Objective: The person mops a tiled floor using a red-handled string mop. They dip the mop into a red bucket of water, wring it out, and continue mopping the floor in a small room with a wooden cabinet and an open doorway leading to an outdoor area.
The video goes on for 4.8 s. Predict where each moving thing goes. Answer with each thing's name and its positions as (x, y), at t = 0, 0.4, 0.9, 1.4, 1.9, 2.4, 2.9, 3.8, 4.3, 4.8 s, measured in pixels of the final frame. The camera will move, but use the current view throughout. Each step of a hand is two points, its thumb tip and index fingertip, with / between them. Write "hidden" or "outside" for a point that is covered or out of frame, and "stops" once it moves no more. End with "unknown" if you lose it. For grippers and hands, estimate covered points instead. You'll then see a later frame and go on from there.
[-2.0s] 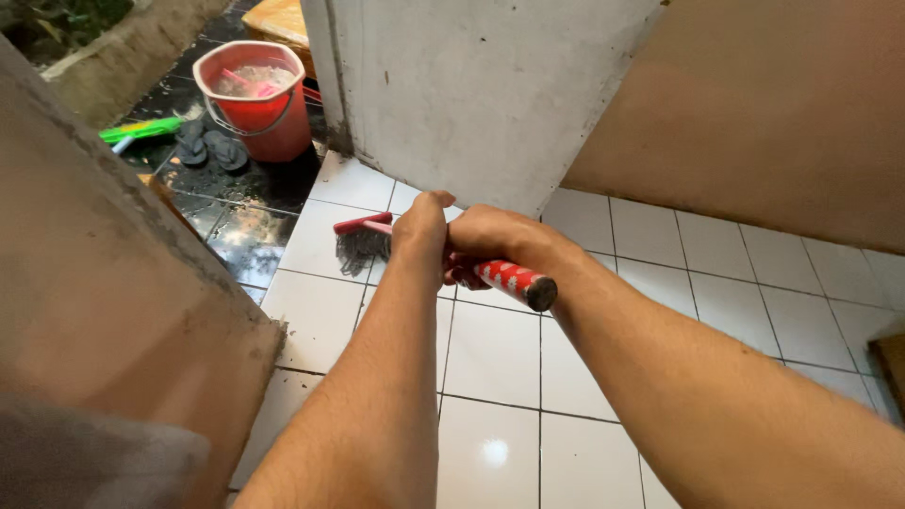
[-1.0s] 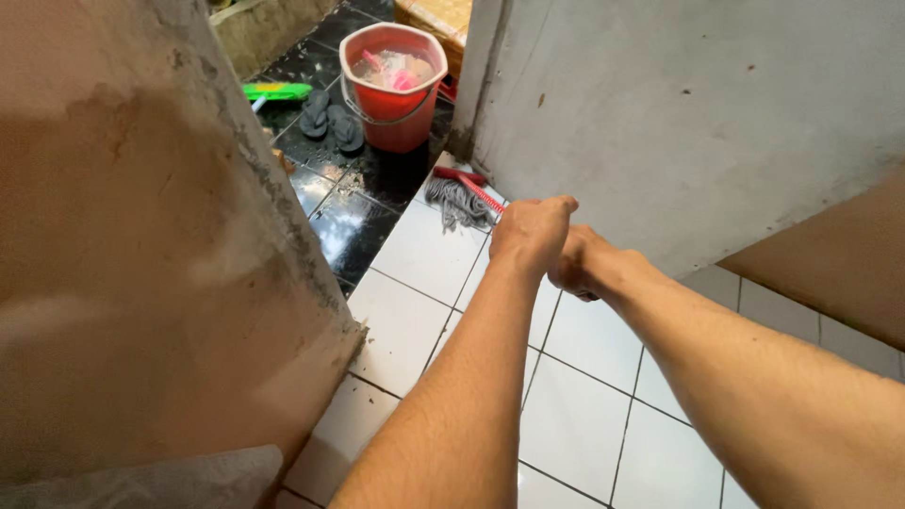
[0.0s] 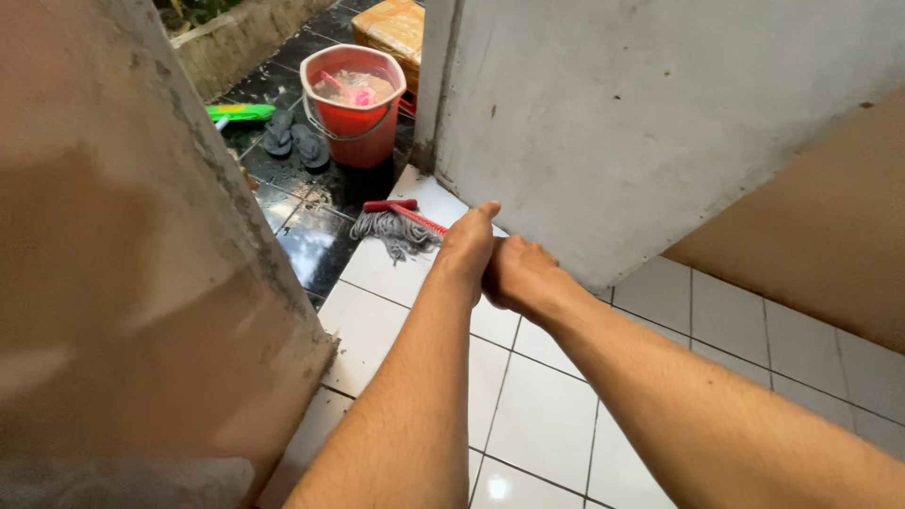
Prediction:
red-handled string mop: (421, 222) (409, 161) (380, 207) (377, 322) (435, 335) (431, 384) (429, 333) (385, 211) (432, 226) (471, 238)
left hand: (496, 203)/(488, 231) (466, 160)/(465, 186) (444, 190)/(445, 219) (454, 278)/(465, 304) (550, 293)/(541, 322) (566, 351)/(557, 382) (563, 274)/(559, 316) (528, 87)/(491, 83) (456, 44)/(452, 90) outside
right hand: (503, 280)/(495, 280) (479, 215)/(470, 226) (486, 262)/(486, 267) (492, 339)/(516, 359) (592, 379)/(548, 377) (602, 447)/(590, 442) (583, 344)/(575, 335) (460, 146)/(443, 149) (401, 166)/(402, 149) (428, 105)/(450, 122)

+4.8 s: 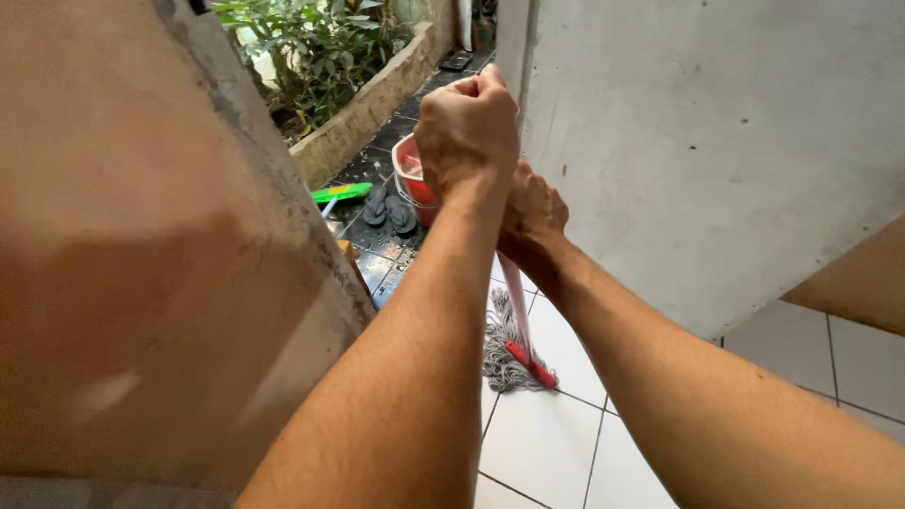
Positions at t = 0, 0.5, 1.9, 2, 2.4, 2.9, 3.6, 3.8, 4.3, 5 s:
red-handled string mop: (518, 304) (562, 288) (672, 466) (607, 451) (588, 478) outside outside outside outside outside
left hand: (481, 65)/(501, 107) (599, 111)/(579, 151) (654, 269)/(638, 308) (596, 268)/(595, 295) (456, 238)/(473, 266) (626, 260)/(589, 306) outside outside (676, 428)/(673, 448) (702, 443)/(675, 469)
right hand: (471, 187)/(493, 196) (527, 216)/(546, 224) (588, 332)/(616, 351) (542, 331)/(571, 348) (396, 367)/(434, 379) (503, 371)/(546, 398) outside outside (557, 449)/(605, 476) outside

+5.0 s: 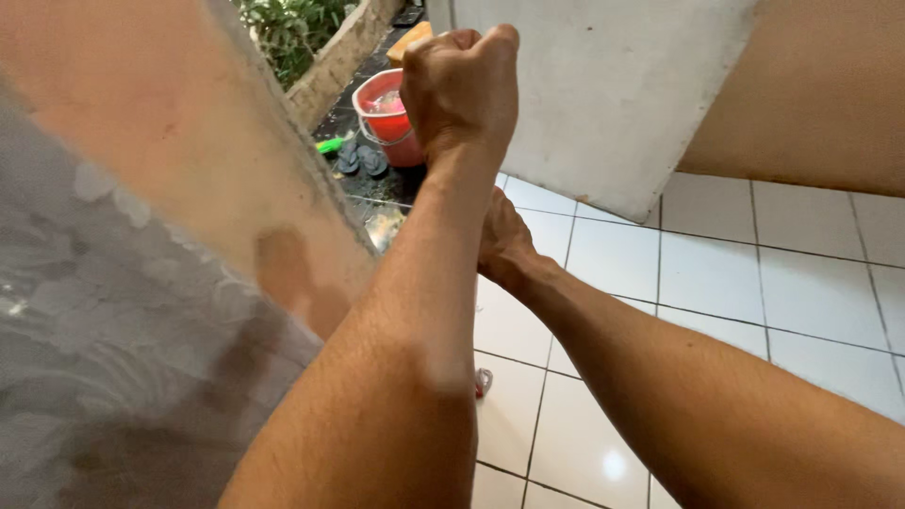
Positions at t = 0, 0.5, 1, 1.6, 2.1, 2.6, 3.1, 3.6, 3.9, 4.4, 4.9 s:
red-handled string mop: (482, 383) (703, 361) (770, 468) (551, 453) (392, 442) (424, 361) outside (563, 473) (650, 411) hidden hidden
left hand: (493, 50)/(494, 89) (689, 52)/(678, 84) (733, 136)/(698, 188) (564, 66)/(574, 128) (577, 131)/(564, 173) (619, 226)/(620, 232) (510, 321)/(506, 323) (760, 239)/(751, 271) outside (857, 288)/(859, 331) outside
right hand: (426, 229)/(459, 238) (633, 243)/(641, 258) (631, 275)/(668, 320) (475, 252)/(500, 271) (444, 252)/(471, 279) (474, 274)/(481, 298) (385, 428)/(398, 442) (568, 358)/(594, 385) (655, 300)/(679, 340) (625, 425)/(655, 414) (670, 408)/(691, 413)

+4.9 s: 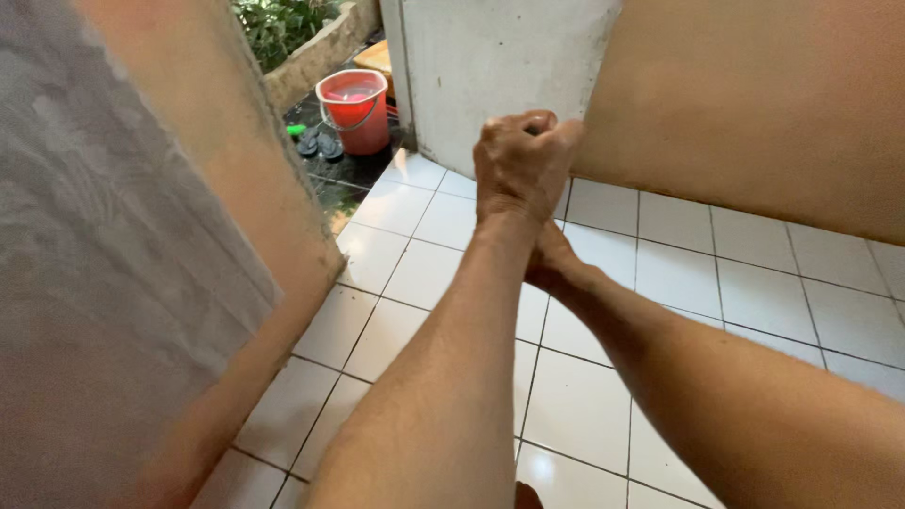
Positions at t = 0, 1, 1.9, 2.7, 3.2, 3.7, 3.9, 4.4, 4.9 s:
red-handled string mop: hidden (593, 338) (685, 354) (728, 244) (616, 246) (697, 234) (773, 239) (779, 236) (807, 233)
left hand: (561, 144)/(536, 168) (613, 148)/(591, 173) (676, 156)/(650, 173) (753, 239)/(685, 264) (696, 253)/(673, 294) (755, 258)/(733, 297) (835, 257)/(800, 290) (861, 257)/(826, 292) (897, 271)/(880, 295)
right hand: (476, 218)/(495, 231) (532, 247)/(568, 262) (603, 241)/(624, 273) (701, 277)/(693, 293) (664, 287)/(666, 297) (738, 277)/(735, 278) (792, 280)/(792, 288) (781, 295)/(792, 297) (833, 291)/(830, 286)

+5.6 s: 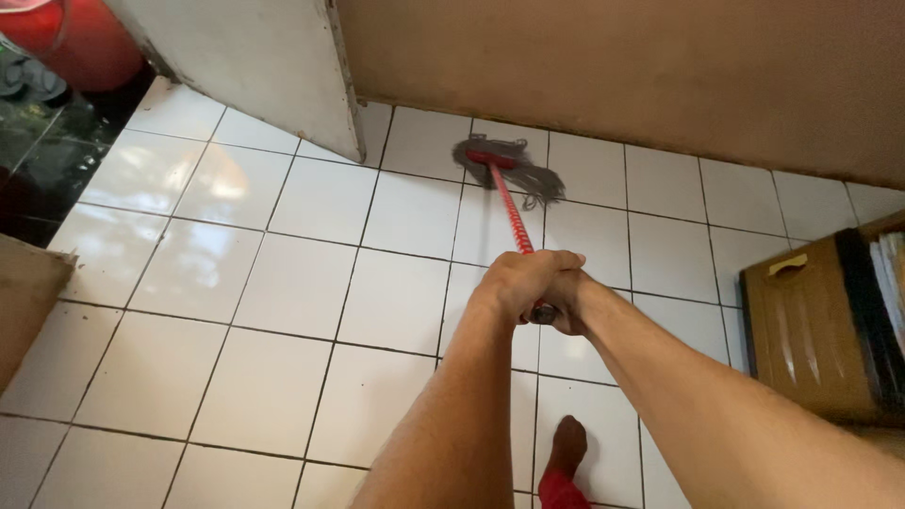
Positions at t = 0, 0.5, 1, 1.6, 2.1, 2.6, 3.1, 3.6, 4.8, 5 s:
red-handled string mop: (512, 212) (544, 172) (699, 194) (686, 197) (528, 168) (463, 149) (457, 151) (591, 166) (802, 195) (729, 194)
left hand: (576, 258)/(553, 291) (653, 196)/(631, 223) (793, 253)/(760, 268) (741, 234)/(681, 248) (596, 205)/(556, 224) (545, 192)/(510, 212) (533, 182)/(499, 211) (679, 216)/(637, 240) outside/(895, 229) (885, 179)/(819, 205)
right hand: (516, 258)/(503, 273) (583, 221)/(580, 203) (721, 248)/(693, 258) (669, 231)/(636, 248) (538, 214)/(525, 224) (513, 196)/(487, 210) (492, 194)/(478, 209) (622, 222)/(619, 230) (800, 220)/(775, 231) (742, 219)/(742, 232)

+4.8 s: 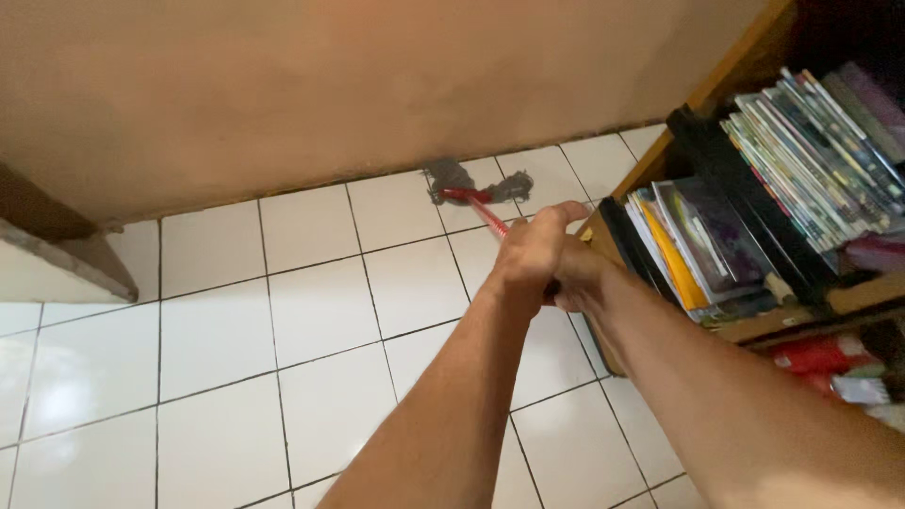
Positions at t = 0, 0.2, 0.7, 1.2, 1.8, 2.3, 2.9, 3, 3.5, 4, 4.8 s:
red-handled string mop: (489, 218) (402, 256) (227, 380) (389, 276) (524, 273) (511, 273) outside outside (145, 502) (187, 438) outside
left hand: (570, 209)/(578, 222) (495, 213)/(489, 235) (332, 316)/(311, 299) (523, 308)/(472, 246) (615, 124)/(583, 95) (556, 66)/(527, 98) outside/(398, 10) outside/(393, 18) (283, 65)/(307, 114) outside outside
right hand: (503, 240)/(495, 253) (437, 270)/(444, 282) (325, 320)/(350, 337) (488, 245)/(483, 261) (567, 120)/(552, 122) (504, 153)/(518, 163) (394, 73)/(378, 103) (351, 113)/(348, 116) (226, 252)/(248, 270) (189, 292)/(212, 276) outside

